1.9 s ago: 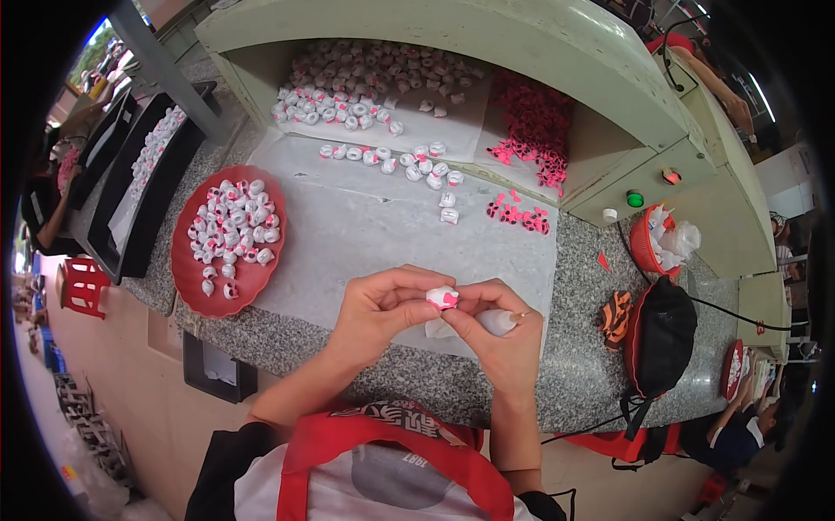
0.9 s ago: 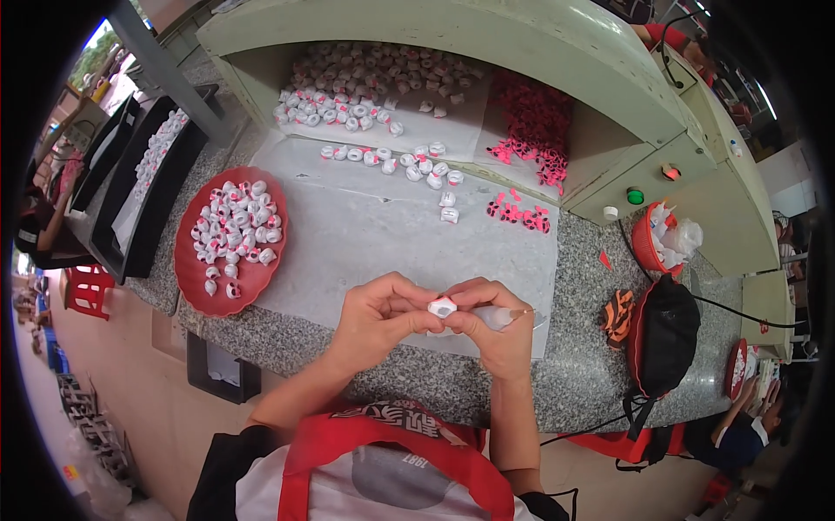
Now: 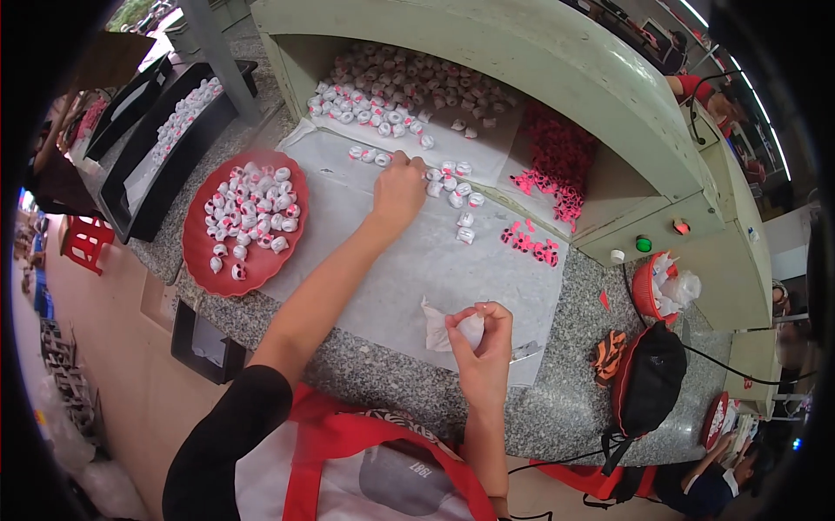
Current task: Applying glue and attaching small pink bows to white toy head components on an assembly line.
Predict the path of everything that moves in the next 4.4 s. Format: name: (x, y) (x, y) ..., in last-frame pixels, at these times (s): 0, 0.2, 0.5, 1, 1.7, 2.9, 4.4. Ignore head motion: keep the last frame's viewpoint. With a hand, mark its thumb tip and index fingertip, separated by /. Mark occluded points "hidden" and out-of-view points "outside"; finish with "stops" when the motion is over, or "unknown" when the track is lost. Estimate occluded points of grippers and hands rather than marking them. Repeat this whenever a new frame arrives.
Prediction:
translucent glue bottle: (471, 331) (491, 321) (522, 373) (512, 387) (510, 388) (516, 391) (516, 334)
white toy head: (437, 209) (440, 216) (466, 291) (464, 303) (462, 303) (466, 305) (453, 292)
left hand: (420, 182)/(416, 167) (430, 217)/(436, 204) (456, 309)/(463, 272) (456, 319)/(462, 281) (449, 316)/(461, 283) (448, 324)/(456, 284) (443, 310)/(452, 278)
right hand: (453, 327)/(476, 305) (480, 329)/(500, 307) (505, 363)/(529, 345) (496, 376)/(512, 363) (491, 373)/(504, 363) (497, 374)/(513, 363) (470, 321)/(481, 299)

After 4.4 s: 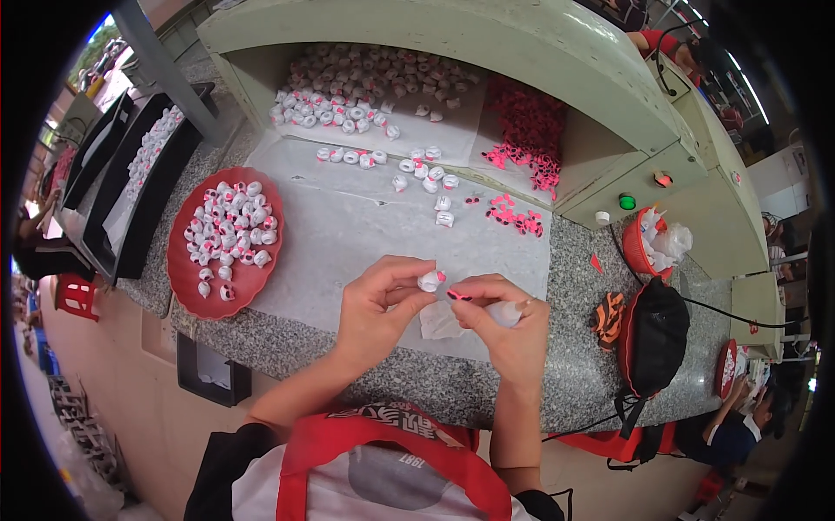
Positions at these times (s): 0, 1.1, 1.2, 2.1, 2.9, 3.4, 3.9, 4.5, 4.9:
translucent glue bottle: (505, 313) (489, 311) (479, 311) (430, 300) (595, 368) (595, 382) (598, 395) (509, 344) (433, 430)
white toy head: (431, 280) (437, 295) (431, 286) (383, 291) hidden hidden hidden hidden hidden
small pink bow: (455, 296) (446, 296) (436, 289) hidden hidden hidden hidden hidden hidden
orange and black striped cloth: (608, 318) (608, 318) (608, 318) (608, 318) (625, 322) (622, 335) (622, 289) (611, 323) (611, 323)
flat metal blade: (526, 327) (526, 327) (526, 327) (526, 327) hidden hidden hidden hidden (520, 349)
left hand: (427, 299)/(432, 266) (430, 302)/(439, 282) (420, 290)/(427, 273) (382, 304)/(384, 282) (590, 319)/(597, 314) (606, 336)/(604, 336) (618, 309)/(619, 301) (503, 326)/(511, 315) (448, 397)/(465, 404)
right hand: (456, 306)/(463, 282) (443, 311)/(452, 294) (443, 299)/(453, 280) (389, 297)/(391, 292) (595, 362)/(616, 347) (592, 377)/(603, 356) (592, 392)/(602, 372) (500, 344)/(521, 325) (530, 354)/(522, 335)

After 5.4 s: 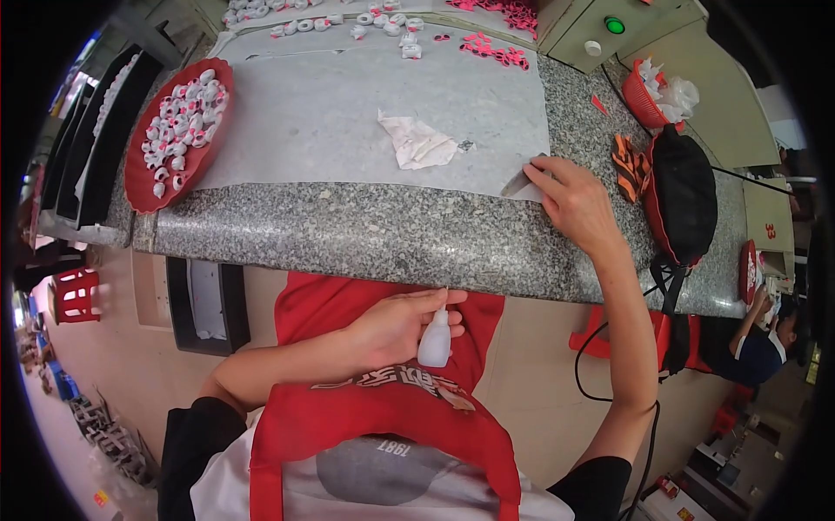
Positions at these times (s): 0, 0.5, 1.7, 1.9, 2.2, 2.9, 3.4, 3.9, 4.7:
translucent glue bottle: (436, 340) (440, 337) (449, 336) (449, 335) (451, 290) (508, 109) (549, 78) (551, 83) (504, 116)
white toy head: (411, 52) (411, 52) (411, 52) (411, 52) (411, 52) (409, 57) (400, 84) (422, 57) (413, 59)
flat metal blade: (521, 180) (529, 189) (461, 282) (468, 253) (525, 162) (521, 126) (516, 93) stops
left hand: (445, 293)/(463, 301) (450, 288)/(462, 300) (459, 288)/(462, 293) (459, 292)/(460, 299) (473, 271)/(470, 267) (414, 70)/(417, 60) (401, 93)/(408, 78) (405, 68)/(423, 49) (418, 90)/(411, 54)
right hand: (552, 189)/(536, 167) (561, 205)/(549, 182) (485, 290)/(474, 275) (502, 261)/(492, 245) (538, 191)/(541, 165) (499, 113)/(510, 84) (548, 72)/(551, 67) (540, 71)/(552, 61) (476, 119)/(498, 83)

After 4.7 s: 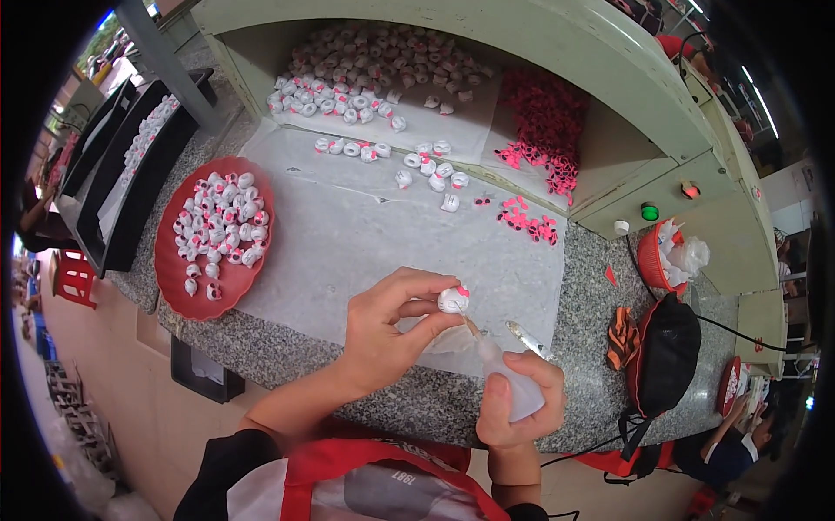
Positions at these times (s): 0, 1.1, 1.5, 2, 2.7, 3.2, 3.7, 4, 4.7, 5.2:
translucent glue bottle: (511, 383) (510, 387) (513, 389) (519, 386) (560, 264) (552, 281) (542, 255) (534, 313) (528, 334) (550, 301)
white toy head: (453, 300) (452, 300) (453, 296) (451, 294) (459, 296) (454, 289) (453, 285) (455, 285) (456, 292) (441, 273)
small pink bow: hidden hidden hidden hidden hidden hidden (527, 253) (516, 266) (475, 314) (497, 297)
left hand: (450, 316)/(451, 280) (444, 315)/(452, 281) (447, 319)/(451, 278) (444, 316)/(446, 275) (450, 313)/(455, 276) (449, 305)/(452, 273) (449, 302)/(451, 271) (449, 302)/(453, 272) (447, 306)/(457, 278) (439, 290)/(441, 258)
right hand: (491, 373)/(516, 354) (488, 371)/(511, 352) (492, 373)/(514, 356) (497, 371)/(521, 354) (546, 262)/(556, 255) (538, 274)/(545, 268) (529, 258)/(538, 252) (500, 305)/(498, 295) (487, 325)/(492, 316) (518, 300)/(530, 289)

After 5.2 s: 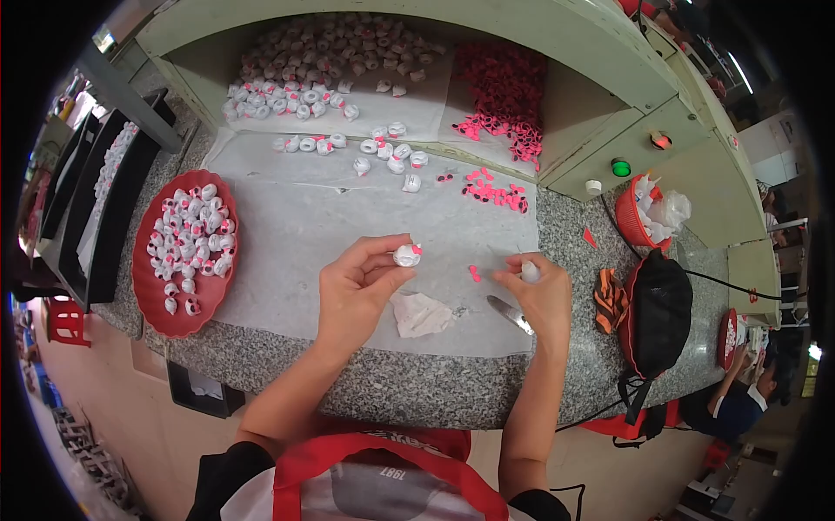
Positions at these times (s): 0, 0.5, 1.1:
translucent glue bottle: (530, 271) (494, 306) (488, 307)
white toy head: (407, 255) (426, 272) (438, 285)
small pink bow: (474, 274) (442, 287) (445, 289)
left hand: (408, 273)/(407, 240) (420, 288)/(426, 258) (428, 296)/(439, 271)
right hand: (496, 274)/(507, 261) (457, 295)/(456, 286) (446, 300)/(455, 281)

